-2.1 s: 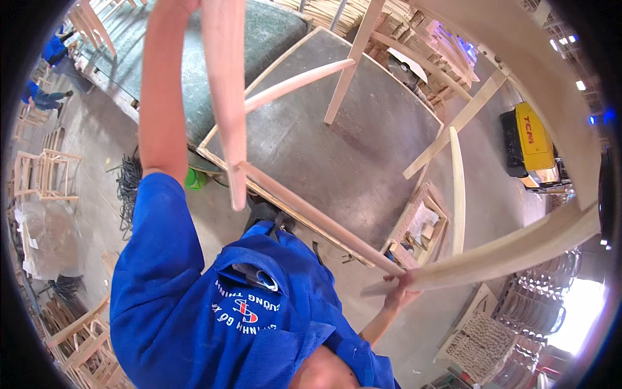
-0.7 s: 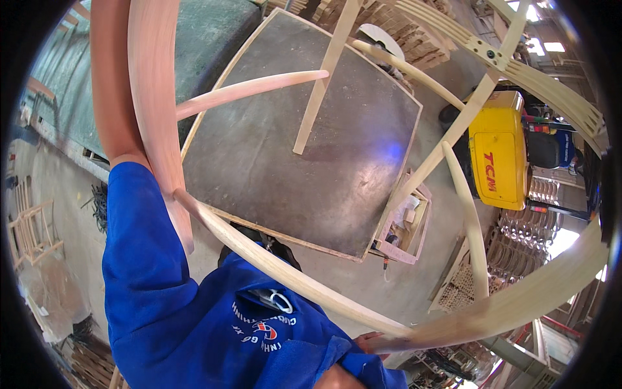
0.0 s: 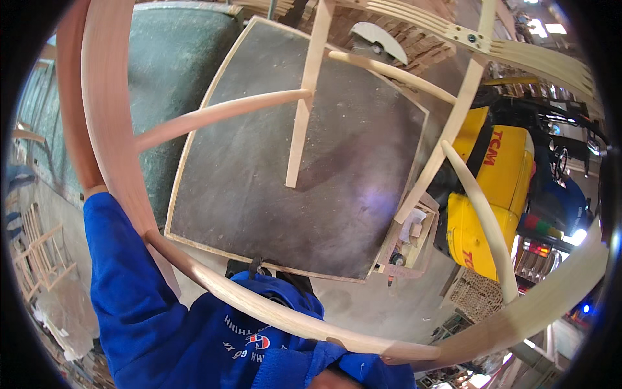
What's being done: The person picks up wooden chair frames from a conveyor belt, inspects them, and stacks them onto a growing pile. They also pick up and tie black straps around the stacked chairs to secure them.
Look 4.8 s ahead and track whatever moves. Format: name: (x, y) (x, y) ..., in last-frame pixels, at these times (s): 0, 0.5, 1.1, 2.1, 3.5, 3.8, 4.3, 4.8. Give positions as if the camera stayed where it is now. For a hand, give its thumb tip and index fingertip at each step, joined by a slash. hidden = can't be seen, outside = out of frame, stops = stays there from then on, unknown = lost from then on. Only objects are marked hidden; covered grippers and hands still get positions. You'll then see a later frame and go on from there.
wooden chair frame: (355, 136) hidden (450, 376) (477, 205) (433, 147) (433, 146) (470, 166) (418, 102)
right hand: (361, 349)/(382, 348) (348, 333)/(352, 334) (345, 286)/(347, 285) (387, 197)/(395, 192) (524, 201)/(528, 200) (522, 200)/(526, 198) (518, 199)/(526, 199) (380, 195)/(384, 189)

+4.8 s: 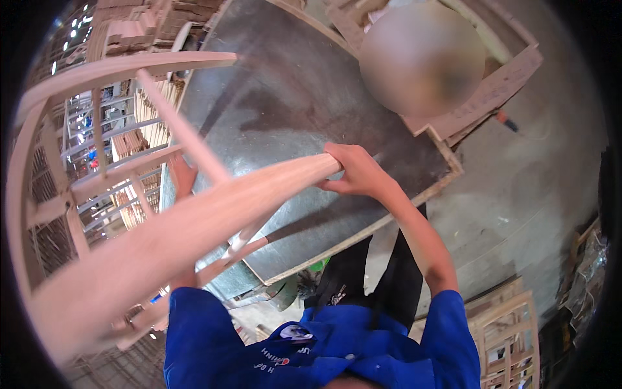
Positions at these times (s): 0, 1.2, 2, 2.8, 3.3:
wooden chair frame: (121, 199) (172, 224) (62, 233) (97, 335) (96, 326)
left hand: (195, 163)/(181, 151) (188, 151)/(185, 148) (227, 166)/(219, 159) (125, 354)/(122, 348) (114, 347)/(112, 340)
right hand: (323, 185)/(328, 160) (332, 167)/(343, 166) (337, 216)/(330, 144) unknown

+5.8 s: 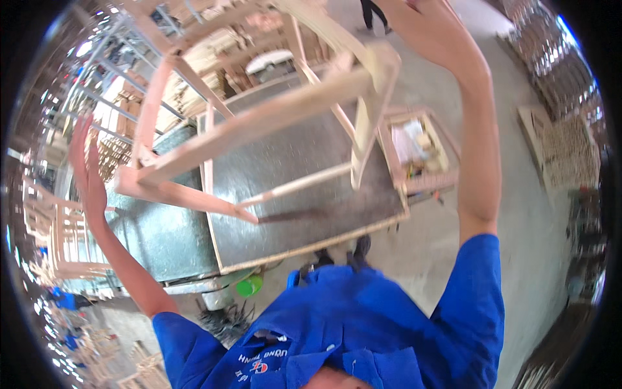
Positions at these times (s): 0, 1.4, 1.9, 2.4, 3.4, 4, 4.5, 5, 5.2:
wooden chair frame: (253, 112) (258, 73) (262, 72) (234, 94) (229, 80) stops
brown seat template with handwriting: (420, 151) (420, 151) (415, 148) (450, 93) outside (187, 23) (203, 28) (226, 54) (228, 56)
left hand: (99, 145)/(97, 121) (237, 139)/(239, 95) (218, 124)/(196, 156) (204, 136)/(199, 154) (64, 49)/(65, 60) (79, 114)/(70, 115) (110, 107)/(102, 105) (135, 108)/(130, 109) (136, 108)/(131, 110)
right hand: outside (418, 117)/(420, 113) (426, 171)/(434, 174) (464, 125)/(470, 130) unknown

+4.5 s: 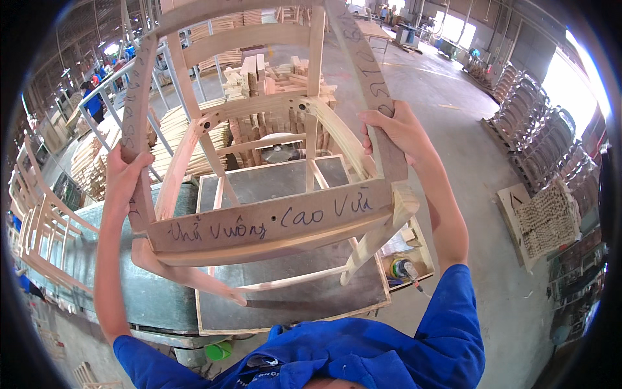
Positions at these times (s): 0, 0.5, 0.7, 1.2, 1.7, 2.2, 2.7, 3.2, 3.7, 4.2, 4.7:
wooden chair frame: (272, 175) (272, 175) (272, 175) (272, 175) (272, 175) (272, 175) (272, 175) (272, 175) (272, 175) (277, 198) (266, 202)
brown seat template with handwriting: (258, 122) (266, 149) (266, 152) (262, 147) (257, 147) (247, 166) (252, 169) (267, 173) stops
left hand: (149, 155)/(138, 146) (169, 165)/(160, 162) (169, 166)/(161, 163) (166, 161)/(157, 159) (169, 161)/(159, 159) (171, 166)/(160, 162) (174, 174)/(165, 175) (114, 121)/(80, 95) (111, 168)/(109, 148) (131, 263)/(128, 248) (134, 268)/(129, 253)
right hand: (362, 116)/(366, 120) (348, 129)/(351, 133) (348, 129)/(351, 133) (350, 126)/(356, 131) (355, 123)/(359, 127) (357, 123)/(362, 130) (355, 133)/(360, 144) (442, 60)/(449, 56) (414, 132)/(414, 126) (419, 205)/(410, 196) (427, 212)/(415, 197)

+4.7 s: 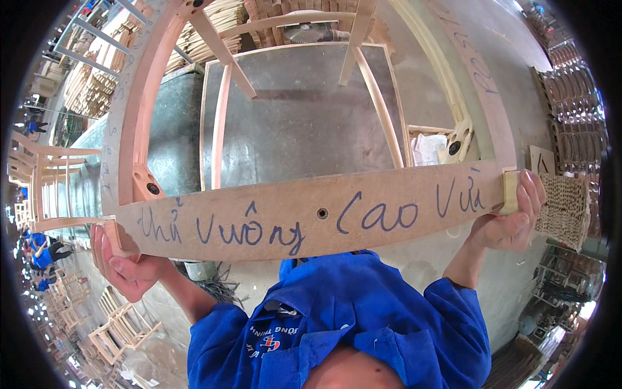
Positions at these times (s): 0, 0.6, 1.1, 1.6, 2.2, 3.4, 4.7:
wooden chair frame: (296, 126) (308, 72) (307, 75) (307, 80) (306, 92) (247, 334) (202, 69)
brown seat template with handwriting: (301, 122) (301, 122) (301, 122) (301, 122) (301, 122) hidden (414, 128)
left hand: (111, 259)/(101, 235) (113, 247)/(99, 231) (112, 244)/(99, 229) (115, 245)/(98, 228) (121, 245)/(98, 227) unknown
right hand: (526, 216)/(517, 181) (524, 212)/(514, 193) (519, 198)/(515, 183) (519, 198)/(515, 180) (514, 193)/(519, 183) unknown

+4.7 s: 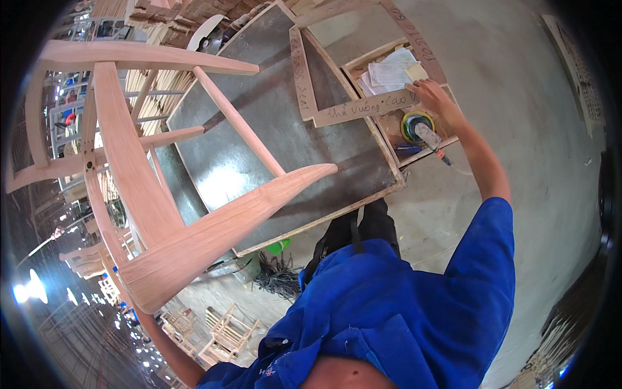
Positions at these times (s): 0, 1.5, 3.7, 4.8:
wooden chair frame: (141, 160) (155, 260) (161, 301) (109, 212)
brown seat template with handwriting: (364, 60) (338, 71) stops
left hand: (155, 282)/(143, 273) (125, 287)/(120, 289) (122, 294)/(118, 297) (101, 275)/(100, 269)
right hand: (413, 110)/(406, 87) (149, 294)/(124, 221) (144, 284)/(105, 197) (323, 249)/(334, 229)

